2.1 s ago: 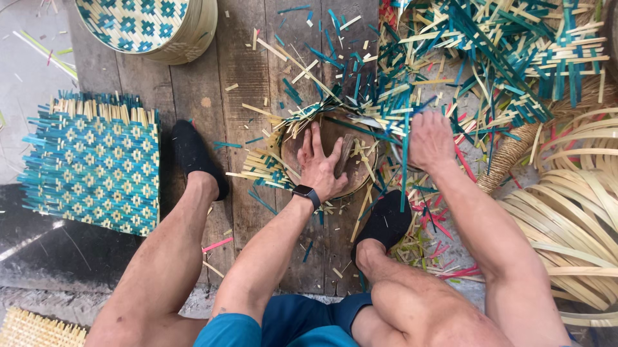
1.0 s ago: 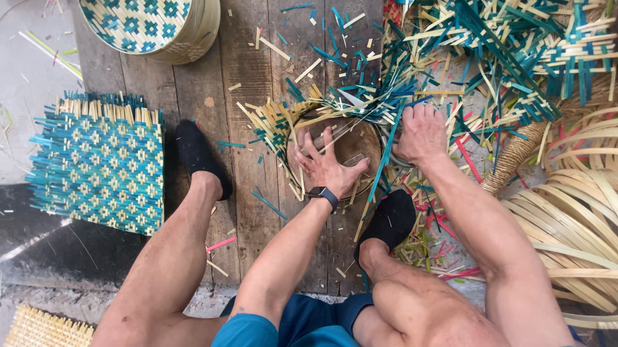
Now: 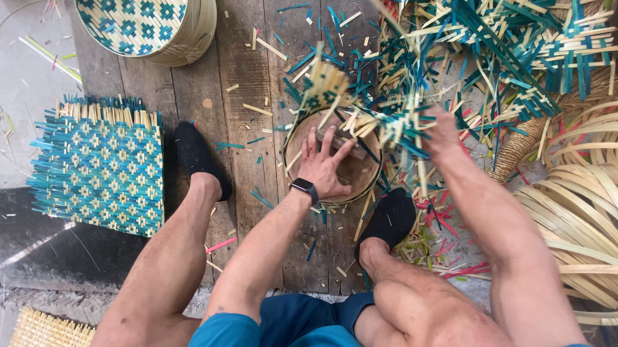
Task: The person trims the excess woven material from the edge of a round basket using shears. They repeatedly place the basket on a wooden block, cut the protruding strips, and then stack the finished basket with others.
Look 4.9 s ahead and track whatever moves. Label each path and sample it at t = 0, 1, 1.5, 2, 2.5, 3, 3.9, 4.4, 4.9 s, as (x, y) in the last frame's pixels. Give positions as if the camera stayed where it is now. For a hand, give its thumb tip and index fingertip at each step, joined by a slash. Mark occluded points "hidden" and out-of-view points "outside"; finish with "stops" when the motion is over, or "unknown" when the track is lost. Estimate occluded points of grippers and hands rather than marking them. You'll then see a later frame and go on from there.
metal shears: (401, 118) (401, 130) (400, 131) (388, 130) (379, 117) (470, 81) (429, 137) stops
round wooden mold block: (332, 154) (335, 159) (334, 162) (329, 166) (329, 166) (329, 166) (349, 167) (333, 170) (340, 171)
round teal and cream woven basket: (332, 155) (335, 160) (334, 163) (330, 167) (330, 167) (330, 167) (349, 168) (333, 171) (341, 172)
ragged teal and cream woven offcut: (391, 116) (418, 133) (424, 133) (418, 127) (410, 111) (471, 52) (482, 58) (482, 58) hidden
long cream bamboo strip: hidden (365, 140) (365, 140) (365, 140) (365, 140) (365, 140) (365, 140) (326, 146) (291, 146)
left hand: (347, 190)/(354, 141) (362, 178)/(341, 131) (350, 193)/(353, 142) (338, 200)/(356, 157) (333, 199)/(357, 163) (348, 164)/(328, 132) (354, 127)/(351, 117) (297, 150)/(291, 149) (301, 178)/(294, 184)
right hand: (423, 127)/(427, 124) (424, 135)/(430, 134) (417, 131)/(428, 130) (412, 134)/(415, 126) (397, 123)/(403, 125) (448, 111)/(489, 116) (378, 158)/(391, 152) (425, 108)/(450, 107) (384, 183)/(387, 180)

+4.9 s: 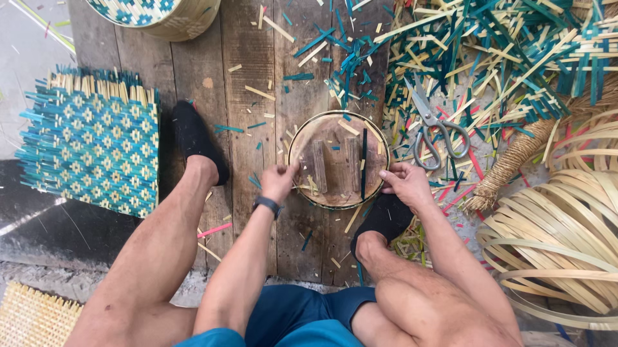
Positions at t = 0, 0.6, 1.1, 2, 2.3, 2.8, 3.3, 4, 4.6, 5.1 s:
round wooden mold block: (339, 159) (343, 132) (340, 131) (398, 135) (394, 133) (390, 124) (375, 133) (331, 126) stops
round teal and cream woven basket: (339, 160) (343, 134) (340, 132) (392, 121) (389, 118) (387, 104) (264, 123) (320, 137) (306, 70) outside
short dark bamboo strip: (364, 164) (368, 134) (369, 134) hidden hidden hidden hidden (380, 177) (371, 182) (363, 170)
long cream bamboo strip: (278, 127) (232, 121) stops
left hand: (297, 165)/(289, 171) (323, 176)/(320, 179) (325, 173)/(315, 173) (368, 162)/(351, 128) (360, 151)/(348, 120) (351, 139)/(345, 111) (189, 99)/(210, 98) (330, 130)/(318, 114) (281, 135)/(297, 119) (155, 18)/outside
right hand: (383, 172)/(385, 170) (380, 161)/(385, 160) (378, 150)/(406, 132) (401, 137)/(379, 127) (401, 136)/(378, 126) (394, 138)/(377, 136) (399, 141)/(373, 128) (381, 175)/(390, 163) (377, 175)/(379, 170) (377, 172)/(377, 170)

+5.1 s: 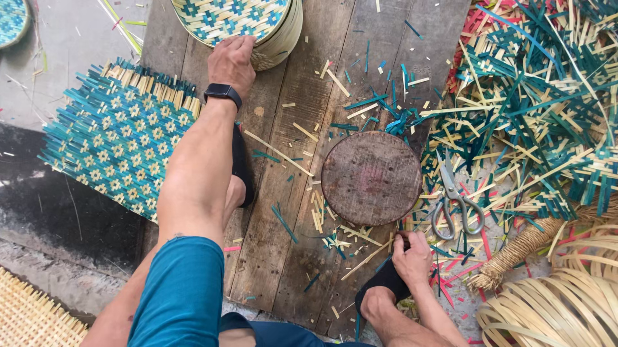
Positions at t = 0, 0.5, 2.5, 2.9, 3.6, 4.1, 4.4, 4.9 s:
round teal and cream woven basket: (232, 8) (231, 11) outside stops
square teal and cream woven mat: (121, 140) (121, 140) (121, 140) (392, 173) (377, 169) (365, 171) (351, 164) (355, 162)
short dark bamboo strip: (402, 236) (402, 236) (437, 229) hidden hidden hidden hidden hidden
left hand: (243, 53)/(252, 38) (240, 53)/(251, 38) (60, 76)/(52, 64) (356, 246)/(372, 232) (329, 175)/(321, 167) (325, 180)/(318, 169) (319, 177)/(308, 167) (301, 152)/(272, 135)
right hand: (399, 236)/(399, 233) (398, 235)/(398, 233) (430, 231)/(440, 222) (452, 211)/(438, 200) (424, 206)/(427, 195) (433, 209)/(454, 202) (588, 323)/outside outside

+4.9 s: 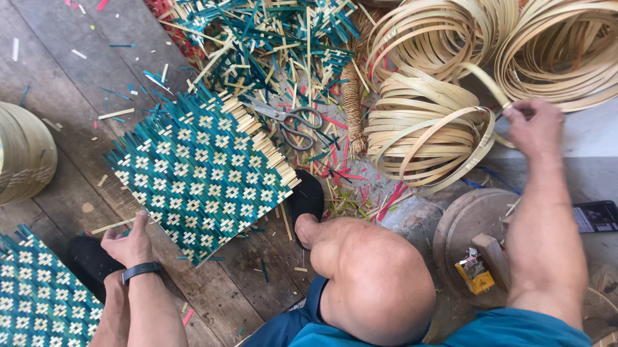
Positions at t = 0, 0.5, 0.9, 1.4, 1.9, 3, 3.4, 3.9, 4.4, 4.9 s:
thin bamboo hoop: (483, 104) (269, 67) (217, 228) (228, 275) (109, 202) (198, 182) stops
left hand: (143, 214)/(110, 227) (230, 171)/(214, 145) (101, 209)/(128, 195) (83, 201)/(156, 228) (38, 244)/(60, 240) (165, 209)/(155, 206) (164, 208)/(158, 207) (165, 210)/(157, 208) stops
right hand: (508, 114)/(511, 109) (260, 143)/(267, 135) (106, 227)/(112, 202) (145, 235)/(129, 236) (188, 109)/(179, 131) (240, 149)/(235, 137) (241, 145)/(240, 136) (240, 148)/(238, 138) stops

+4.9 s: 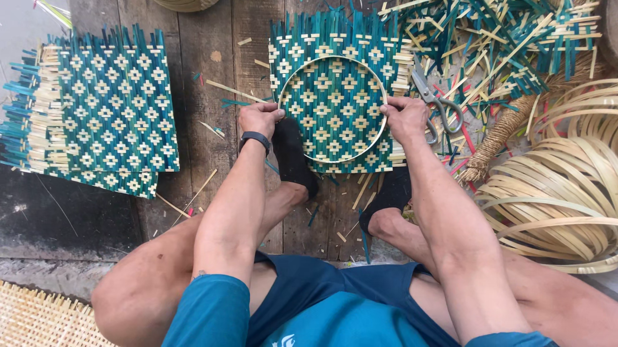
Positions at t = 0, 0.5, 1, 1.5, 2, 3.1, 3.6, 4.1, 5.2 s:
square teal and cream woven mat: (336, 96) (336, 96) (343, 79) (338, 78) (338, 77) (332, 98) (332, 100) (329, 109) (332, 110)
left hand: (281, 112)/(275, 104) (282, 114)/(277, 106) (329, 49)/(327, 44) (328, 48)/(324, 48) (328, 47)/(325, 45) (331, 56)/(325, 60) (329, 57)/(324, 59) (298, 76)/(294, 80) (291, 96)/(284, 101)
right hand: (383, 106)/(387, 98) (383, 109)/(388, 101) (320, 154)/(307, 111) (305, 151)/(310, 111) (304, 145)/(305, 118) (364, 59)/(366, 71) (335, 43)/(330, 45) (303, 59)/(328, 69) (334, 53)/(348, 51)

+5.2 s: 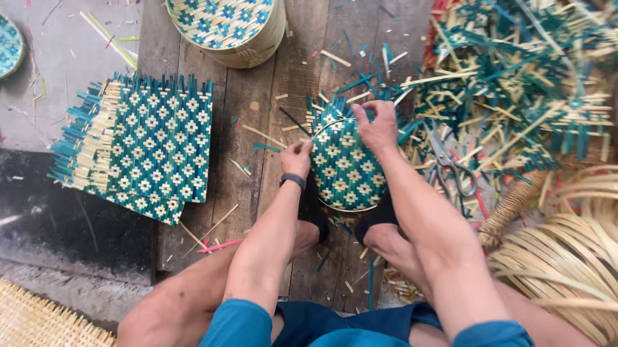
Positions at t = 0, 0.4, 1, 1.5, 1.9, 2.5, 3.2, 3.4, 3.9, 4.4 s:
metal shears: (445, 164) (445, 164) (445, 164) (445, 164) (443, 158) (445, 167) (445, 192) (446, 211) (431, 186) (421, 184)
square teal and cream woven mat: (348, 159) (357, 149) (357, 159) (376, 141) (379, 152) (370, 150) stops
thin bamboo hoop: (349, 164) (357, 152) (356, 162) (370, 141) (368, 144) (366, 148) stops
short dark bamboo strip: (295, 121) (295, 121) (294, 115) (295, 177) hidden hidden hidden hidden hidden hidden
left hand: (310, 142)/(303, 145) (294, 155)/(288, 153) (312, 139)/(310, 141) (305, 129)/(320, 130) (368, 152)/(333, 131) (385, 160)/(362, 114) (388, 152)/(349, 118) (388, 152)/(349, 117) stops
right hand: (354, 112)/(367, 110) (512, 152)/(531, 150) (392, 161)/(399, 166) (448, 144)/(429, 144) (454, 158)/(445, 153) (457, 178)/(463, 174) (439, 221)/(449, 218) (440, 225)/(452, 226) (432, 206)/(431, 198) (423, 193)/(429, 195)

